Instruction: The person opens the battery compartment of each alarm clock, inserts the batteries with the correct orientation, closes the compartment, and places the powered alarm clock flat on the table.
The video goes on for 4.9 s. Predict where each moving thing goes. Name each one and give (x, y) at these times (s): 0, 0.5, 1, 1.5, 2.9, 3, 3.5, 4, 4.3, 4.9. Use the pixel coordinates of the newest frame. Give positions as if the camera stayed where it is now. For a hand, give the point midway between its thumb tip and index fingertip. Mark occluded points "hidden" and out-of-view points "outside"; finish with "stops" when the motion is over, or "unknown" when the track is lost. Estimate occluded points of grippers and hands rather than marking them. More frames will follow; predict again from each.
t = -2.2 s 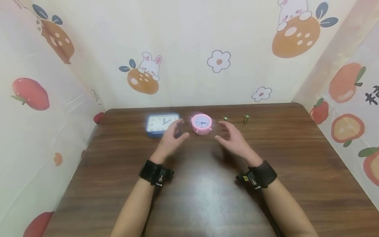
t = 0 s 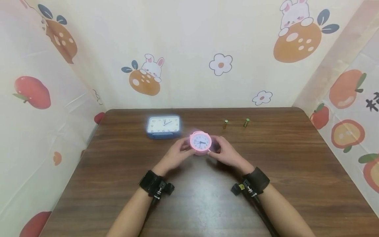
pink round alarm clock: (200, 142) (201, 143) (200, 145) (199, 146) (201, 150) stops
left hand: (193, 144) (191, 146) (194, 149) (196, 150) stops
right hand: (209, 146) (208, 147) (207, 146) (204, 148) (204, 153) stops

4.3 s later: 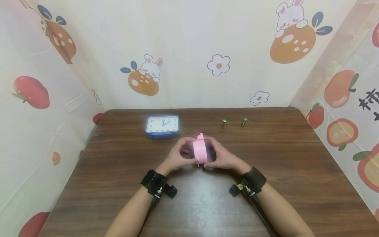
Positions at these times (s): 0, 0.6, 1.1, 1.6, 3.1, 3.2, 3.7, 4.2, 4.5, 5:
right hand: (203, 153) (203, 153) (205, 155) (203, 154) (205, 157) (205, 157) (204, 158) stops

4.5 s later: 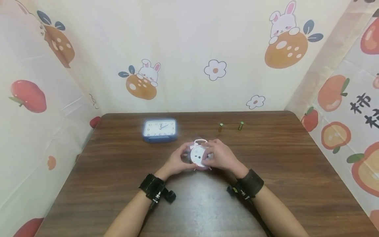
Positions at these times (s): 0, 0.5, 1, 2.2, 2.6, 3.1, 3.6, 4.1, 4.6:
white battery compartment cover: (201, 161) (201, 162) (201, 162) (201, 160) (201, 159) (201, 159) (203, 157) (206, 154) (213, 148)
right hand: (204, 163) (203, 163) (202, 163) (203, 160) (203, 161) (204, 160) (206, 157) (209, 155) (215, 150)

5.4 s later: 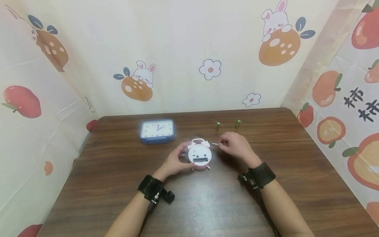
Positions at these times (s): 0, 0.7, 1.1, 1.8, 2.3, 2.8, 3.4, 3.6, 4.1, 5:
white battery compartment cover: (216, 144) (218, 145) (219, 146) (220, 147) (221, 148) (221, 148) (221, 148) (224, 149) stops
right hand: (221, 145) (222, 146) (223, 147) (225, 148) (225, 150) (224, 149) (222, 147) (224, 145) (232, 142) (244, 137)

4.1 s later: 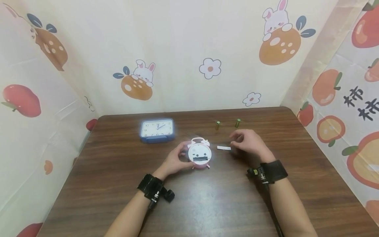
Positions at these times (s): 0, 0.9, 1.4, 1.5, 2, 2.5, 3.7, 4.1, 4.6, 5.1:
right hand: (232, 141) (244, 136) (248, 129) (249, 127) (248, 125) (244, 125) (239, 122) stops

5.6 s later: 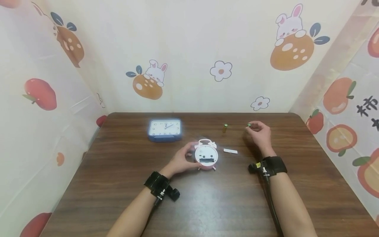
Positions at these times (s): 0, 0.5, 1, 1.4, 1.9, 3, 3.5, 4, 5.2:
green AA battery: (248, 126) (248, 126) (247, 127) (247, 128) (249, 129) (248, 131) (247, 132) (245, 132) (243, 133)

